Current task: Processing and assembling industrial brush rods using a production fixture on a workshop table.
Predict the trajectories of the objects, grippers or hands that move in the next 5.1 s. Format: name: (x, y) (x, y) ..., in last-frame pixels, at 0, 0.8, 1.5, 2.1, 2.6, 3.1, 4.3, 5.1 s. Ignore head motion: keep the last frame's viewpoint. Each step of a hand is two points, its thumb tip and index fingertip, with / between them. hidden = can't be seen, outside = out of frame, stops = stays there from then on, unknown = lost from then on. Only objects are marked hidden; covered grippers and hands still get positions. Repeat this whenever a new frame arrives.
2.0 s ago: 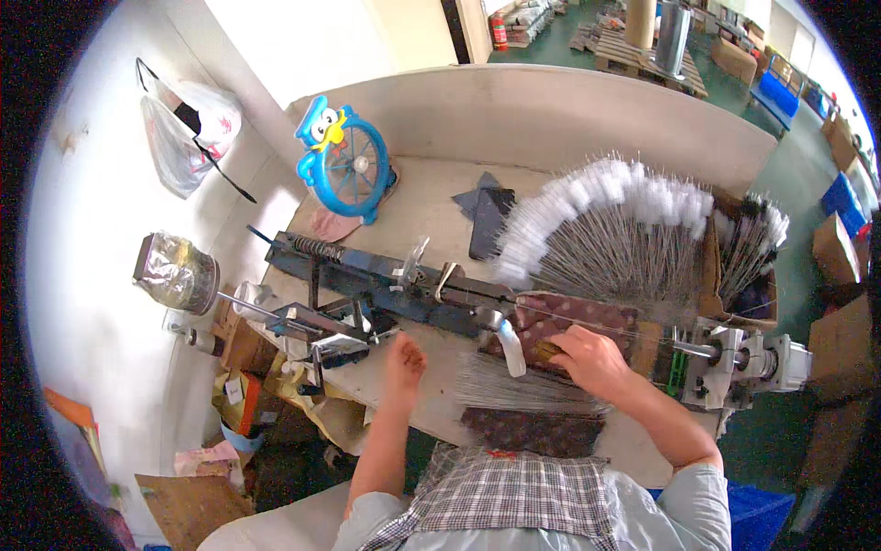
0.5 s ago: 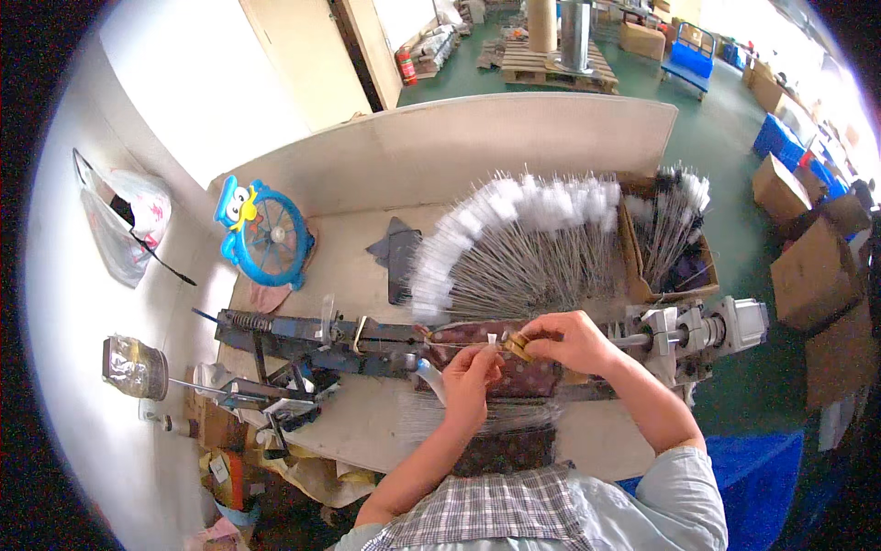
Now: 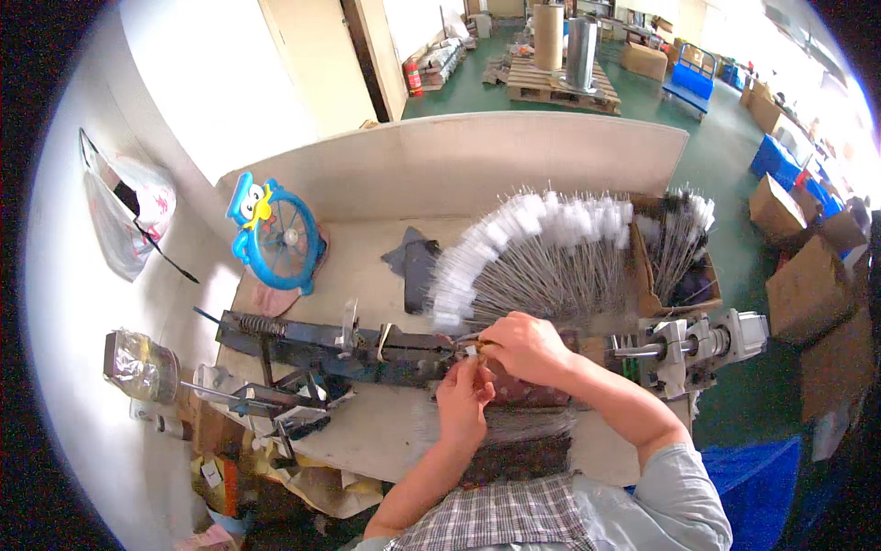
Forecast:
white fixture lever handle: (463, 389) (463, 389) (463, 389) (463, 389) (463, 389) (463, 389) (463, 389) (412, 387)
wire brush rod: hidden hidden hidden hidden hidden (489, 358) (534, 358) (534, 358)
white bristle tuft: (469, 351) (463, 354) (466, 357) (470, 351) (472, 351) (474, 358) (488, 358) (488, 358)
left hand: (469, 358)/(478, 363) (449, 361)/(462, 358) (469, 360)/(468, 358) (473, 359)/(472, 357) (472, 360)/(473, 357) (429, 365)/(464, 351) (273, 445)/(289, 446) (390, 385)/(432, 395)
right hand: (489, 350)/(490, 343) (478, 362)/(477, 343) (486, 371)/(478, 350) (496, 367)/(490, 349) (492, 367)/(486, 346) (512, 369)/(509, 358) (588, 427)/(590, 419) (612, 426)/(606, 420)

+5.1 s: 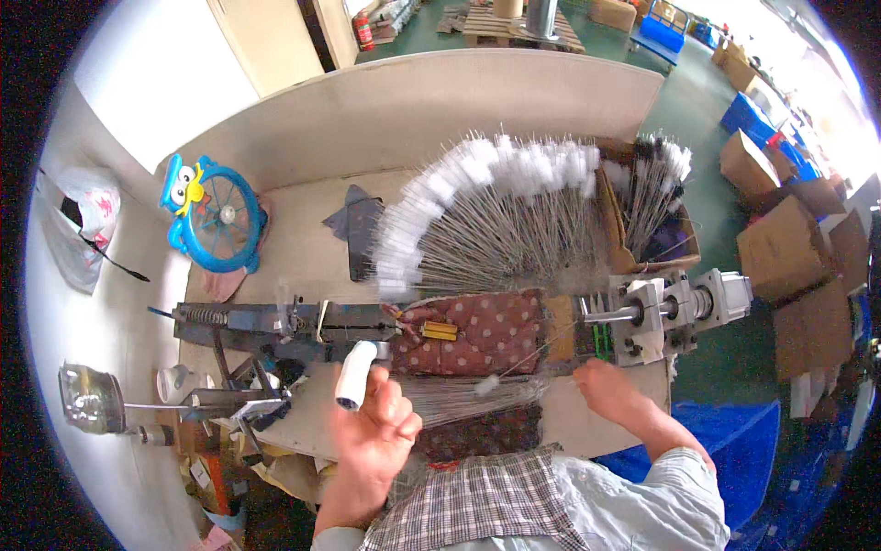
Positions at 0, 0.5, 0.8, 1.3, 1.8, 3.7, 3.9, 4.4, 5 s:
small brass comb tool: (439, 331) (439, 331) (439, 331) (439, 331) hidden (449, 328) (457, 332) (483, 306) (496, 344)
white fixture lever handle: (355, 375) (353, 373) (353, 373) (353, 373) (361, 372) (402, 362) stops
wire brush rod: (523, 358) (553, 334) (475, 283) hidden hidden hidden hidden hidden hidden
wire brush rod: hidden hidden (515, 247) (475, 335) (515, 323) (472, 331) stops
white bristle tuft: (486, 386) (456, 316) (440, 279) hidden hidden hidden hidden hidden hidden
white bristle tuft: hidden hidden hidden hidden hidden hidden hidden (434, 342) (451, 319)
left hand: (335, 370)/(380, 381) (525, 359)/(528, 355) (553, 305)/(559, 292) (444, 385)/(445, 368) (349, 362)/(388, 361) (295, 390)/(308, 388) (300, 388)/(308, 389) (433, 356)/(443, 357) (453, 327)/(463, 329)
right hand: (588, 391)/(581, 384) (720, 332)/(713, 320) (599, 299)/(589, 280) (472, 342)/(471, 333) (412, 326)/(416, 322) (450, 330)/(451, 312) (459, 343)/(459, 325) (499, 312)/(489, 296) (514, 338)/(507, 324)

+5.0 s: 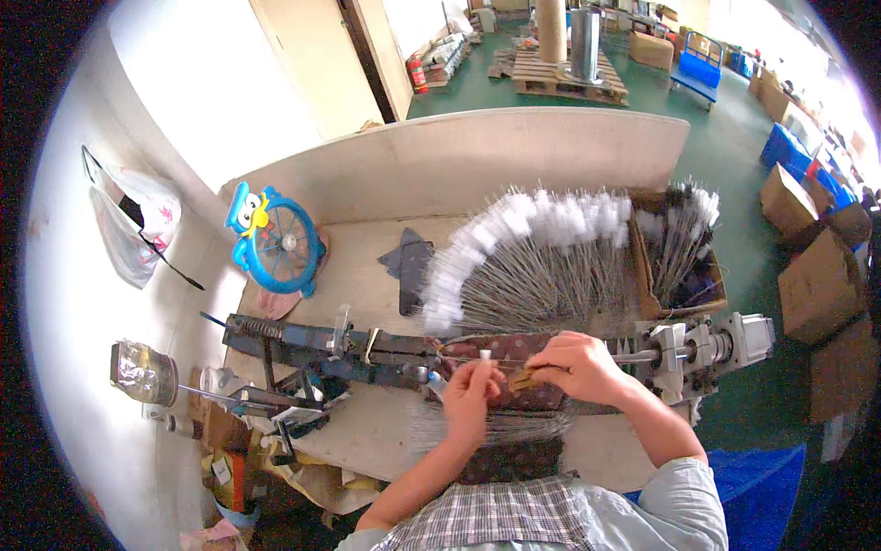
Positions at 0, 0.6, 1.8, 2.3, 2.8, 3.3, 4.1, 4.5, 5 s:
small brass comb tool: (523, 380) (475, 359) (455, 351) (458, 349) hidden hidden hidden (464, 354) (478, 365)
wire brush rod: (512, 361) hidden hidden hidden hidden hidden hidden (484, 369) (528, 360)
white bristle tuft: (486, 355) (443, 361) (437, 366) (440, 366) (443, 365) (446, 364) (444, 361) (457, 369) (480, 363)
left hand: (487, 363)/(496, 366) (459, 362)/(477, 369) (460, 364)/(460, 362) (461, 363)/(462, 363) (459, 365)/(461, 359) (459, 363)/(459, 366) (456, 362)/(457, 359) (418, 369)/(453, 357) (435, 401)/(437, 386)
right hand: (538, 375)/(534, 362) (477, 354)/(478, 348) (474, 374)/(467, 359) (478, 372)/(475, 356) (475, 372)/(472, 351) (474, 373)/(470, 356) (475, 373)/(471, 354) (504, 378)/(506, 375) (537, 399)/(531, 387)

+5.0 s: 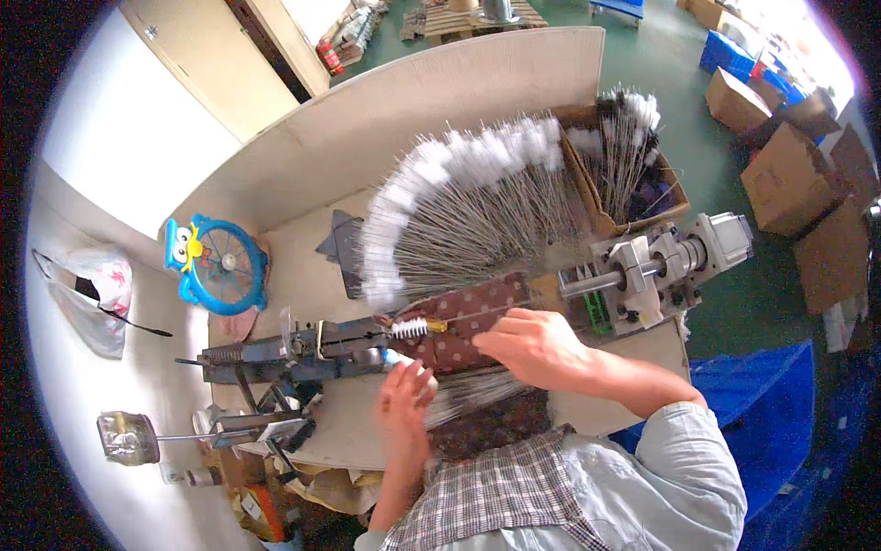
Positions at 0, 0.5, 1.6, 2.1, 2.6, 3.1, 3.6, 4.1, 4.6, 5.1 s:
small brass comb tool: (436, 326) (436, 326) (436, 326) (436, 326) (436, 326) (439, 335) (441, 341) (443, 347) (454, 354) (459, 320)
white fixture lever handle: (399, 361) (399, 361) (399, 361) (399, 361) (399, 361) (352, 387) (413, 375) (392, 373) stops
wire brush rod: (468, 315) (468, 315) (468, 315) (452, 332) hidden hidden hidden hidden hidden hidden
wire brush rod: hidden hidden hidden (482, 233) (423, 347) (482, 318) (404, 334) (438, 331) stops
white bristle tuft: (409, 328) (409, 328) (409, 328) (437, 333) hidden hidden hidden hidden hidden hidden
left hand: (399, 382)/(399, 365) (260, 471)/(274, 467) (377, 408)/(414, 421) (537, 298)/(534, 289) (435, 387)/(432, 375) (363, 365)/(395, 375) (422, 357)/(426, 356) (372, 384)/(373, 386) (313, 413)/(322, 412) (431, 345)/(446, 349)
right hand: (500, 357)/(489, 346) (531, 366)/(534, 362) (599, 322)/(582, 314) (559, 277)/(546, 256) (447, 350)/(457, 337) (404, 336)/(406, 333) (443, 352)/(433, 341) (458, 348)/(446, 339) (472, 357)/(449, 348) (473, 320)/(466, 305)

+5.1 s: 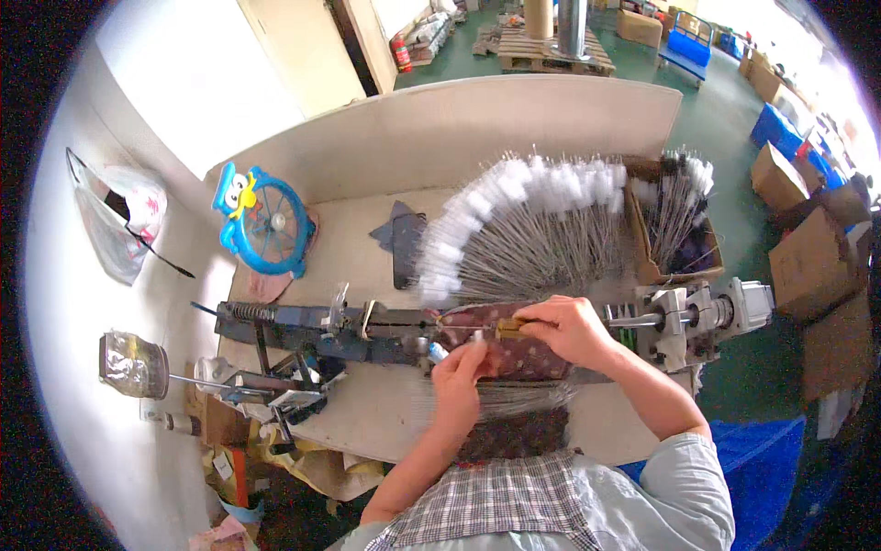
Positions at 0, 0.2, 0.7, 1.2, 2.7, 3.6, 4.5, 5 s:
small brass comb tool: (509, 328) (520, 326) (523, 335) hidden hidden hidden (466, 320) (477, 343)
white bristle tuft: (478, 336) (508, 325) (482, 324) (459, 327) (448, 328) (455, 328) (459, 330) (477, 326)
left hand: (479, 345)/(490, 352) (498, 334)/(509, 337) (480, 336)/(489, 336) (462, 333)/(476, 342) (435, 338)/(454, 326) (453, 335)/(459, 330) (431, 339)/(456, 325) (434, 348)/(462, 336)
right hand: (526, 330)/(522, 315) (542, 327)/(536, 313) (538, 334)/(533, 320) (480, 323)/(480, 313) (466, 345)/(458, 320) (481, 343)/(475, 326) (489, 339)/(486, 317) (519, 343)/(517, 331)

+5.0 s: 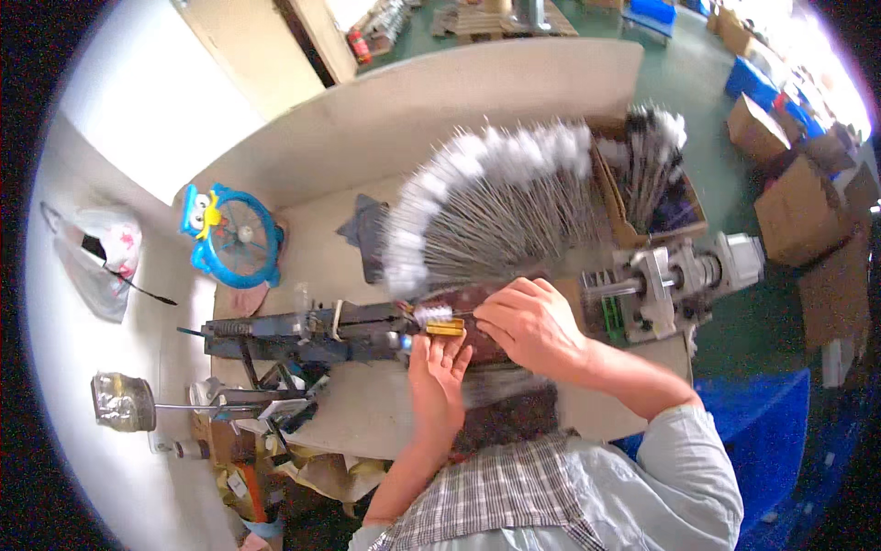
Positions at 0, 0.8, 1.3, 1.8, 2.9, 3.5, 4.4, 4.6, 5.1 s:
white fixture lever handle: (409, 344) (409, 344) (438, 361) (368, 364) (368, 364) (368, 364) (418, 363) (419, 365) (426, 364)
wire brush rod: (465, 314) (505, 308) (505, 308) (532, 338) hidden hidden hidden hidden hidden
wire brush rod: hidden hidden hidden hidden (498, 288) (536, 304) (524, 309) (525, 311) hidden
white bristle tuft: (434, 313) (434, 313) (434, 313) (489, 364) hidden hidden hidden hidden hidden
left hand: (407, 342)/(437, 326) (270, 444)/(280, 437) (436, 356)/(443, 354) (458, 369)/(486, 375) (489, 390)/(497, 374) (435, 382)/(439, 374) (400, 348)/(419, 345) (394, 349)/(415, 343) (436, 347)/(437, 353)
right hand: (491, 328)/(487, 316) (546, 364)/(547, 358) (543, 370)/(547, 365) (546, 364)/(539, 357) (570, 296)/(568, 286) (428, 322)/(435, 316) stops

